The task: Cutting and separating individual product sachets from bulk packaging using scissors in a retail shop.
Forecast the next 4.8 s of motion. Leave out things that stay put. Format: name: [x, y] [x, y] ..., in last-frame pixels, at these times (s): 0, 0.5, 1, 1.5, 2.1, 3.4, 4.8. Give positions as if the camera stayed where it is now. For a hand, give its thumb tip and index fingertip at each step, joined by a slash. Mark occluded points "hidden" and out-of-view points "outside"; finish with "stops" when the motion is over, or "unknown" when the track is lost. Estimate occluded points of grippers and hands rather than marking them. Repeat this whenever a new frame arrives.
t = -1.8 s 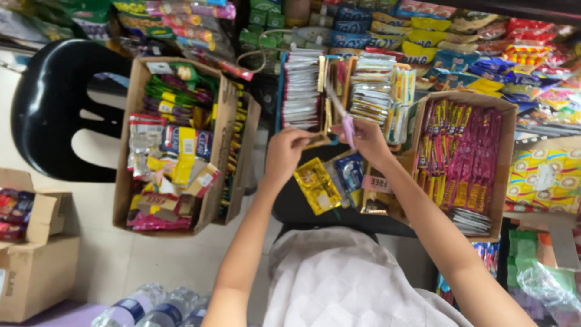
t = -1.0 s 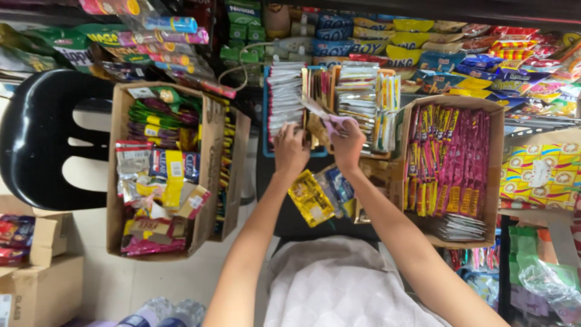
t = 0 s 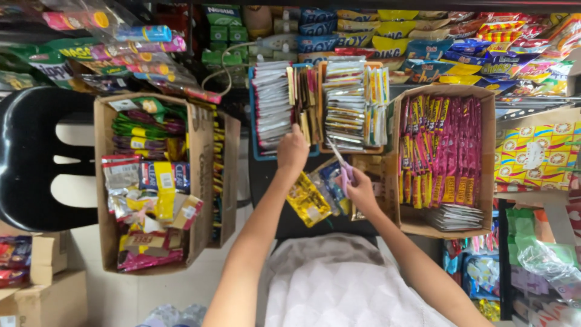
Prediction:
purple-handled scissors: [343, 166] [332, 185] [328, 188] [325, 182] stops
left hand: [300, 134]/[297, 132] [303, 131]/[293, 120] [302, 141]/[299, 142] [298, 137]/[296, 136] [296, 134]/[295, 132] [298, 83]/[296, 57] [326, 188]/[320, 178]
right hand: [337, 180]/[340, 174] [340, 193]/[346, 188] [340, 175]/[342, 176] [306, 128]/[315, 123] [308, 122]/[313, 123] [306, 78]/[310, 80] [332, 191]/[339, 174]

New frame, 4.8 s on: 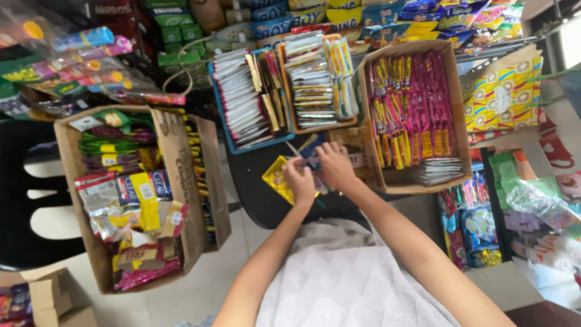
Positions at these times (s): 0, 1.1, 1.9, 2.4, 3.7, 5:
purple-handled scissors: [306, 163] [395, 152] [387, 139] [347, 189] [349, 189] [352, 126]
gold Cream Silk sachet strip: [352, 154] [354, 159] [306, 153] [260, 141] [278, 151] [301, 160]
pink FREE promo tape: [356, 160] [355, 160] [309, 153] [279, 141] [309, 163] [316, 157]
left hand: [307, 168]/[299, 160] [349, 155]/[332, 149] [291, 147]/[301, 142] [241, 151]/[239, 126] [279, 171]/[271, 137] [280, 176]/[290, 111]
right hand: [313, 170]/[316, 152] [381, 171]/[382, 165] [390, 171]/[375, 163] [366, 229]/[355, 221] [357, 236]/[358, 217] [336, 177]/[312, 158]

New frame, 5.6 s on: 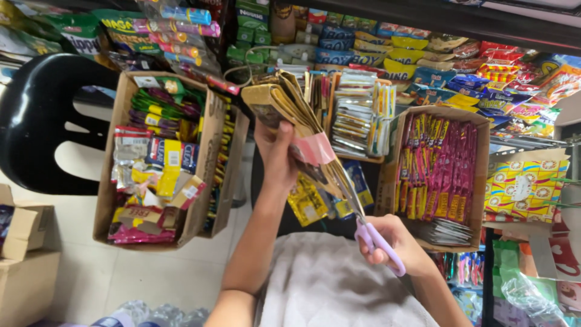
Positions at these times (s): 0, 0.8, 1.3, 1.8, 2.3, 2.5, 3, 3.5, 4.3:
purple-handled scissors: [362, 223] [361, 223] [383, 213] [388, 217] [387, 220] [397, 221] [410, 172] [411, 164] [466, 168]
gold Cream Silk sachet strip: [300, 136] [307, 153] [320, 145] [324, 152] [325, 163] [324, 162] [319, 157] [326, 164] [346, 179]
pink FREE promo tape: [314, 149] [329, 175] [349, 168] [347, 180] [347, 194] [341, 189] [327, 168] [330, 179] hidden
left hand: [286, 125]/[278, 102] [307, 156]/[261, 122] [324, 162]/[288, 132] [324, 170]/[321, 154] [326, 186]/[323, 165] [321, 179]/[318, 158] [296, 156]/[311, 143] [315, 166]/[328, 125] [286, 144]/[292, 126]
right hand: [377, 260]/[368, 249] [366, 265]/[364, 247] [402, 248]/[377, 245] [398, 249]/[383, 245] [403, 257]/[389, 255] [400, 254]/[386, 246] [362, 199]/[376, 174] [370, 180]/[372, 170] [433, 170]/[427, 152]

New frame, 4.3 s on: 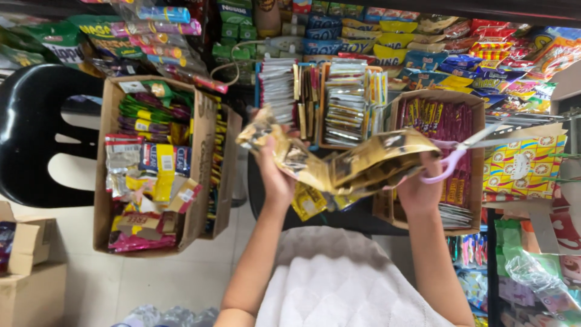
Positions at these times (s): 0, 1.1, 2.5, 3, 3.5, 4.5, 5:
purple-handled scissors: [458, 149] [398, 173] hidden hidden [546, 16] [500, 59] [427, 168]
gold Cream Silk sachet strip: [338, 171] [331, 154] [473, 157] [480, 145] [462, 150] [396, 165] [360, 162]
pink FREE promo tape: hidden hidden hidden hidden [405, 194] [379, 194] [362, 171]
left hand: [273, 140]/[279, 121] [293, 161]/[315, 93] [339, 218]/[341, 208] [392, 192]/[391, 153] [382, 202]/[388, 198] [355, 200]/[370, 179] [348, 193]/[361, 169]
right hand: [425, 153]/[418, 136] [357, 175]/[383, 162] unknown

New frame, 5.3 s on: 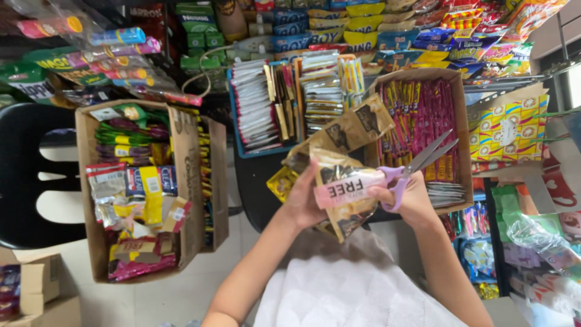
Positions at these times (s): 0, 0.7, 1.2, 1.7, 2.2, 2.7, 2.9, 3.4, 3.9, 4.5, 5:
purple-handled scissors: [406, 172] [383, 179] [382, 168] [377, 168] [397, 153] [370, 178] [359, 175] [369, 164] [371, 166] [372, 169] [376, 170]
gold Cream Silk sachet strip: [338, 163] [325, 148] [329, 146] [323, 145] [321, 143] [320, 131] [324, 132] [320, 127] [323, 125] stops
pink FREE promo tape: [349, 189] [331, 154] [336, 154] [330, 155] [325, 148] [333, 126] [337, 127] [332, 123] [341, 127] [344, 130] [346, 133]
left hand: [309, 159]/[350, 166] [305, 128]/[331, 118] [314, 127]/[339, 101] [308, 128]/[345, 88] [302, 123]/[326, 109] [326, 128]/[338, 121] [313, 112]/[338, 101] [284, 110]/[320, 84] [286, 124]/[323, 87] [290, 132]/[322, 91] [296, 138]/[327, 101]
right hand: [371, 188]/[372, 180] [369, 213]/[385, 193] [359, 200]/[385, 185] [356, 190]/[384, 188] [372, 174]/[384, 180] [351, 201]/[376, 187] [347, 195]/[368, 179] [371, 172]/[387, 170] [376, 173]/[388, 176] [376, 175]/[386, 177] [378, 166]/[393, 180]

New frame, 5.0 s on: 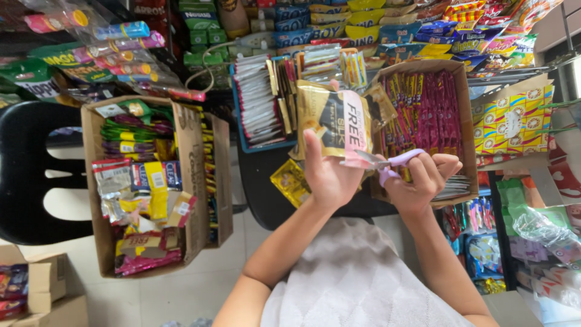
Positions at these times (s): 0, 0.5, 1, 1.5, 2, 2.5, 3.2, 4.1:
purple-handled scissors: [383, 164] [378, 167] [378, 166] [382, 167] [385, 164] [388, 146] [372, 138] [366, 146]
gold Cream Silk sachet strip: [332, 123] [333, 122] [329, 123] [328, 123] [326, 123] [340, 149] [338, 158] [338, 158]
pink FREE promo tape: [354, 127] [354, 129] [352, 127] [353, 127] [352, 128] [347, 154] [342, 132] [336, 142]
left hand: [303, 133]/[334, 95] [297, 130]/[333, 91] [302, 130]/[327, 91] [309, 135]/[330, 103] [311, 134]/[326, 95] [344, 137]/[348, 129] [338, 143]/[336, 131] [340, 141]/[334, 137]
right hand: [385, 160]/[401, 174] [383, 165]/[401, 172] [385, 167]/[398, 176] [385, 160]/[401, 179] [389, 156]/[407, 174] [396, 151]/[410, 153] [383, 146]/[395, 143] [374, 152]/[386, 149]

